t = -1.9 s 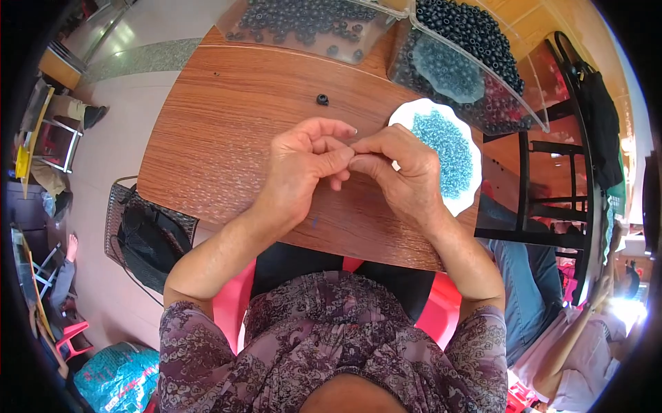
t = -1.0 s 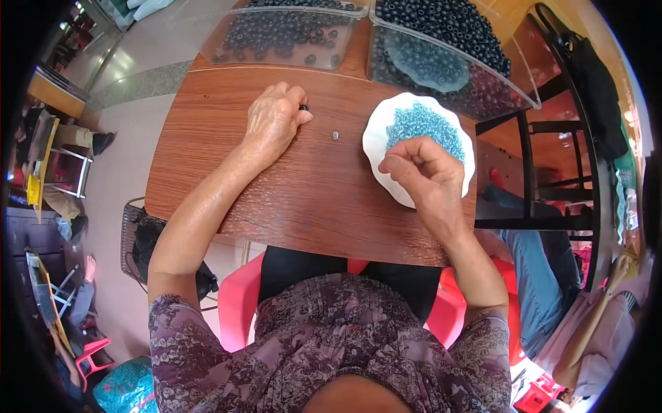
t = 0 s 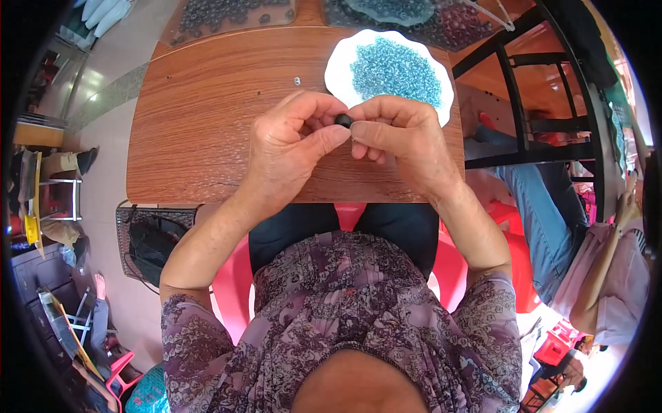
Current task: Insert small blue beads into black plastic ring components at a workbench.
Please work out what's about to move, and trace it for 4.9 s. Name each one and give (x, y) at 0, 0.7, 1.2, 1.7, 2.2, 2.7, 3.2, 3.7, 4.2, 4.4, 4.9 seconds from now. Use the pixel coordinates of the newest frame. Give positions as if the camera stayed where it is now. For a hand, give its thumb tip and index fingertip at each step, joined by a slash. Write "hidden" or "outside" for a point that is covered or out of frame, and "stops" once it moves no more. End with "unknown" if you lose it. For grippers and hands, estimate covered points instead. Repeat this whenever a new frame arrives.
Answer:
black plastic ring: (343, 121) (356, 117) (342, 99) (295, 90) (279, 79) (311, 97) (304, 107) (233, 103) (235, 111) (244, 114) (305, 104)
small black plastic insert: hidden hidden (342, 120) (342, 120) (342, 120) (342, 120) (342, 120) (342, 120) (289, 121) (290, 116) (326, 106)
small blue bead: hidden hidden hidden hidden hidden (331, 103) (284, 101) (242, 101) (249, 109) (258, 113) hidden
left hand: (344, 135)/(342, 113) (343, 123)/(350, 111) (336, 116)/(338, 98) (299, 96)/(296, 88) (284, 85)/(280, 75) (305, 97)/(313, 91) (309, 112)/(316, 102) (232, 105)/(243, 100) (237, 113)/(248, 106) (248, 115)/(259, 107) (310, 107)/(322, 97)
right hand: (356, 129)/(348, 124) (365, 120)/(360, 121) (368, 109)/(357, 101) (381, 98)/(376, 93) (363, 98)/(357, 92) (339, 105)/(336, 94) (323, 108)/(323, 99) (305, 127)/(300, 115) (302, 124)/(300, 120) (308, 120)/(299, 106) (342, 113)/(337, 99)

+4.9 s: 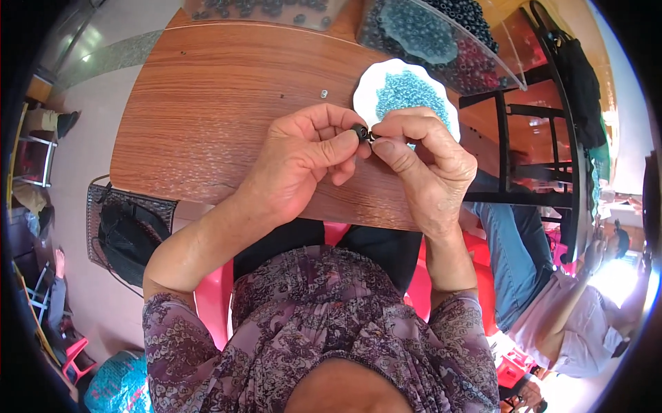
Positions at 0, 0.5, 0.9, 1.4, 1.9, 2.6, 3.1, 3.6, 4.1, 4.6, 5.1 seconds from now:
black plastic ring: (360, 132) (393, 139) (401, 141) (400, 166) (388, 170) hidden hidden hidden hidden hidden hidden
small black plastic insert: (371, 136) (403, 142) (411, 141) (408, 169) hidden hidden hidden hidden hidden hidden hidden
left hand: (353, 132)/(362, 124) (388, 136)/(392, 135) (397, 141)/(404, 138) (398, 164)/(402, 161) (388, 171)/(389, 168) outside (214, 63)/(213, 51) outside (180, 412)/(162, 394) (278, 379)/(256, 303) outside/(152, 297)
right hand: (379, 144)/(382, 132) (407, 149)/(411, 136) (415, 149)/(418, 135) (408, 175)/(396, 148) (390, 181)/(383, 165) (429, 161)/(423, 138) (419, 161)/(414, 142) (369, 207)/(365, 181) (401, 216)/(395, 197) (381, 173)/(373, 160) (420, 159)/(413, 148)

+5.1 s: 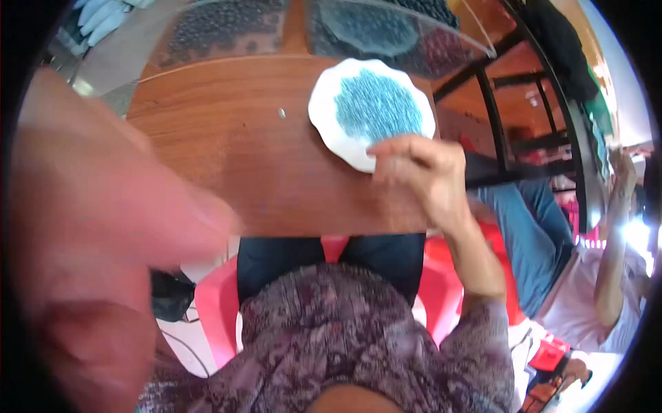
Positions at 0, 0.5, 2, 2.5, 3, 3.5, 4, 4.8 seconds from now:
black plastic ring: hidden hidden hidden outside (309, 78) (304, 83) (308, 97) (281, 98)
left hand: (105, 379)/(107, 294) (306, 107)/(320, 113) (331, 119)/(332, 114) (307, 95)/(313, 92) (305, 86)/(301, 63) (296, 87)/(300, 74) (310, 103)/(310, 87) (275, 92)/(285, 97)
right hand: (386, 162)/(376, 152) (444, 6)/outside (363, 38)/(357, 35) outside (318, 57)/(305, 72) (315, 73)/(309, 87) (323, 87)/(318, 99) (289, 120)/(290, 108)

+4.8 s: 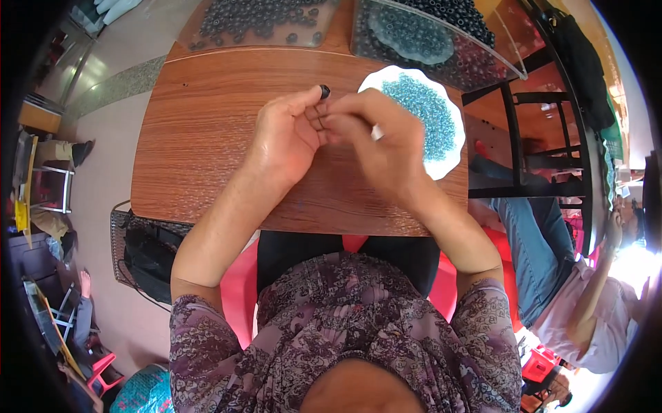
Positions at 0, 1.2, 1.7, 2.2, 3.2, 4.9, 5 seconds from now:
black plastic ring: (324, 92) (325, 109) (336, 116) (318, 106) (345, 124) (368, 160) (369, 159)
small black plastic insert: hidden hidden hidden (317, 137) (360, 122) (373, 163) hidden
left hand: (318, 85)/(328, 91) (313, 106)/(321, 109) (327, 113)/(336, 120) (311, 98)/(324, 105) (335, 122)/(347, 118) (364, 156)/(369, 158) (366, 154)/(370, 156)
right hand: (335, 117)/(338, 105) (342, 113)/(338, 101) (352, 123)/(350, 113) (345, 137)/(334, 124) (368, 131)/(368, 116) (373, 174)/(360, 151) (371, 173)/(360, 152)

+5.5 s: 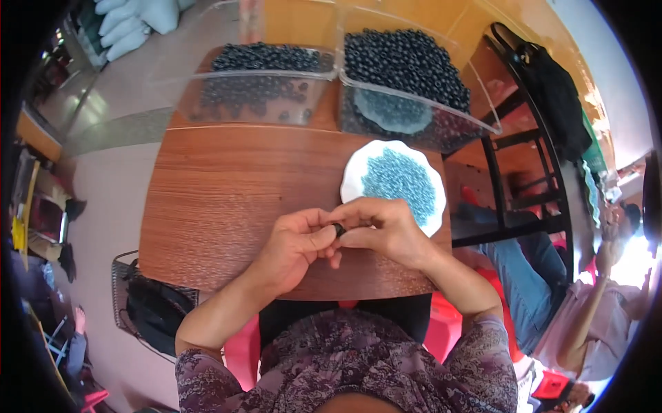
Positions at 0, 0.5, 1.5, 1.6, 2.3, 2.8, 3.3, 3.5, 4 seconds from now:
black plastic ring: (338, 229) (240, 34) hidden hidden hidden hidden hidden hidden hidden
handful of black plastic rings: hidden hidden hidden hidden (391, 97) (385, 103) (390, 98) (391, 87) (402, 73)
left hand: (331, 226)/(340, 225) (244, 36)/(243, 36) (361, 58)/(361, 50) (374, 72)/(373, 65) (386, 93)/(369, 97) (388, 96)/(376, 100) (397, 70)/(400, 89) (391, 54)/(399, 78) (409, 51)/(410, 62)
right hand: (345, 240)/(333, 219) (432, 217)/(423, 206) (496, 106)/(486, 102) (468, 75)/(458, 74) (396, 85)/(396, 89) (386, 78)/(378, 104) (396, 59)/(378, 81) (404, 50)/(386, 68) (406, 45)/(397, 54)

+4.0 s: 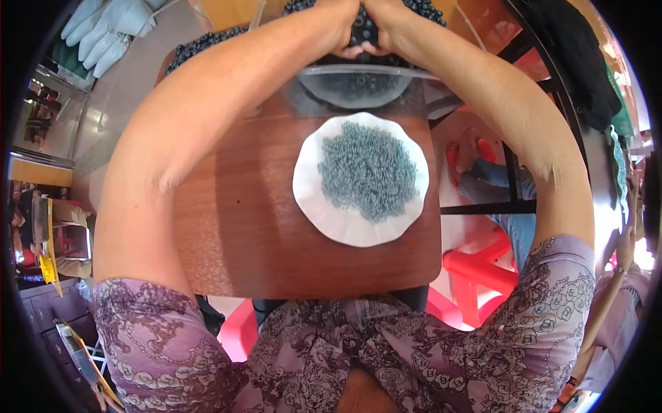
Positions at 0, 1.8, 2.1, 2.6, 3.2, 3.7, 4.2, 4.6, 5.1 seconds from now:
handful of black plastic rings: (363, 28) (204, 70) (211, 139) hidden hidden hidden hidden hidden (242, 133)
left hand: (365, 1)/(369, 13) (188, 4)/(206, 5) (193, 97)/(209, 98) (226, 118)/(237, 112) (228, 126)/(236, 118) (234, 128)/(239, 119) (233, 128)/(240, 121) (236, 133)/(238, 122) (229, 131)/(208, 112)
right hand: outside/(351, 7) (198, 37)/(218, 29) (210, 92)/(219, 101) (239, 110)/(251, 117) (243, 117)/(251, 116) (245, 121)/(250, 118) (243, 124)/(247, 122) (245, 125)/(250, 117) (246, 123)/(253, 103)

